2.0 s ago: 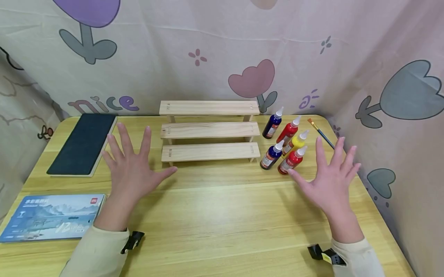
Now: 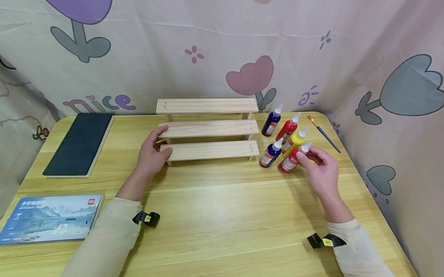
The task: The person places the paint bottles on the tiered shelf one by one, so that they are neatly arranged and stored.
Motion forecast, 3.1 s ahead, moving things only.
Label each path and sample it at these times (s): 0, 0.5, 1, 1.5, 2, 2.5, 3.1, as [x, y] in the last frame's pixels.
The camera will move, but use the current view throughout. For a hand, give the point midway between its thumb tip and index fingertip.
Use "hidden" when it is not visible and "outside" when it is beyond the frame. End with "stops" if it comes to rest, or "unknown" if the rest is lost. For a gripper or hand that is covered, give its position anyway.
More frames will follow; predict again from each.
red paint bottle: [293, 158] [302, 153] [305, 136] [287, 113] [267, 96] [234, 84] [197, 77]
right hand: [299, 151] [310, 142] [313, 124] [293, 98] [269, 78] [234, 64] [190, 57]

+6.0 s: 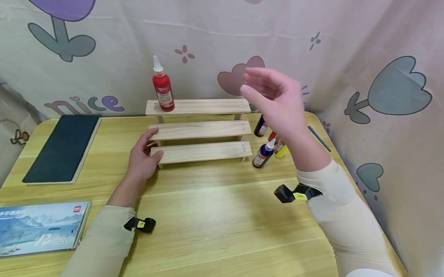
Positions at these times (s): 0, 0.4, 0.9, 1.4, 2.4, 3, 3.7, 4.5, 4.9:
blue paint bottle: [264, 154] [264, 154] [264, 154] [263, 155] [262, 154] [269, 148] [268, 126] [250, 93] [241, 89]
right hand: [240, 79] [274, 105] [275, 133] [267, 145] [263, 146] [273, 139] [272, 113] [250, 76] [240, 71]

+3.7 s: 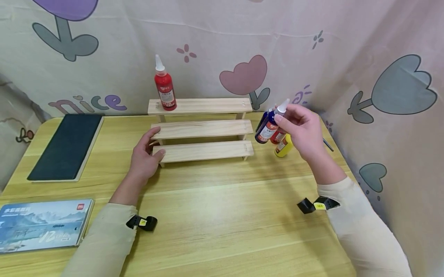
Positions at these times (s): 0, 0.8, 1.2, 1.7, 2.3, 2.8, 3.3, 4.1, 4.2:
blue paint bottle: [269, 125] [251, 93] [242, 88] [238, 87] stops
right hand: [273, 112] [251, 75] [242, 70] [235, 72] [234, 72] [250, 69] [274, 84] [302, 117] [300, 120]

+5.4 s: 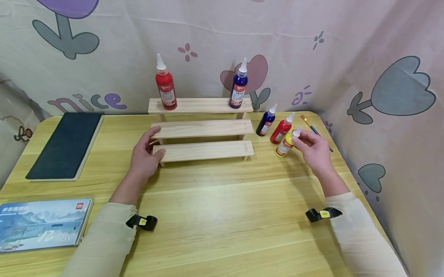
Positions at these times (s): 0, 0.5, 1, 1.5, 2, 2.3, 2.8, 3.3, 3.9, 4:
yellow paint bottle: [287, 143] [288, 143] [285, 143] [274, 135] [254, 125] [240, 120] [218, 112] [192, 110] [170, 115] [170, 115]
right hand: [292, 134] [289, 135] [288, 134] [276, 124] [254, 113] [240, 107] [213, 100] [184, 95] [158, 99] [157, 100]

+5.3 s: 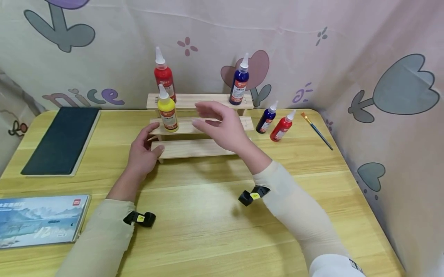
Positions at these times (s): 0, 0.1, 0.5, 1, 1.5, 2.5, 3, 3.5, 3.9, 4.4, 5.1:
red paint bottle: [282, 128] [282, 128] [282, 128] [282, 128] [282, 128] [280, 128] [282, 130] [283, 126] [274, 119] [254, 110] [241, 111]
right hand: [189, 112] [197, 116] [232, 126] [274, 132] [298, 125] [282, 119] [284, 119] [286, 116] [278, 108] [256, 97] [239, 99]

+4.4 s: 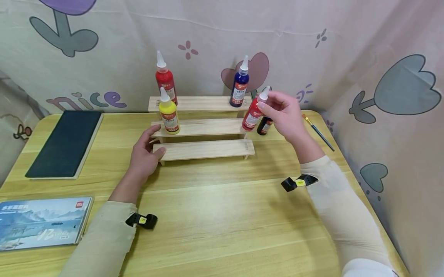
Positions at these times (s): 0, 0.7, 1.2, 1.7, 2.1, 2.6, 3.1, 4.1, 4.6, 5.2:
red paint bottle: [255, 112] [241, 112] stops
blue paint bottle: [264, 126] [264, 126] [264, 126] [264, 126] [264, 126] [267, 122] [266, 121] [267, 125] [273, 133] [265, 139]
right hand: [256, 99] [239, 101] [238, 100] [266, 92] [282, 99] [271, 108] [269, 112] [270, 116] [277, 123] [270, 128]

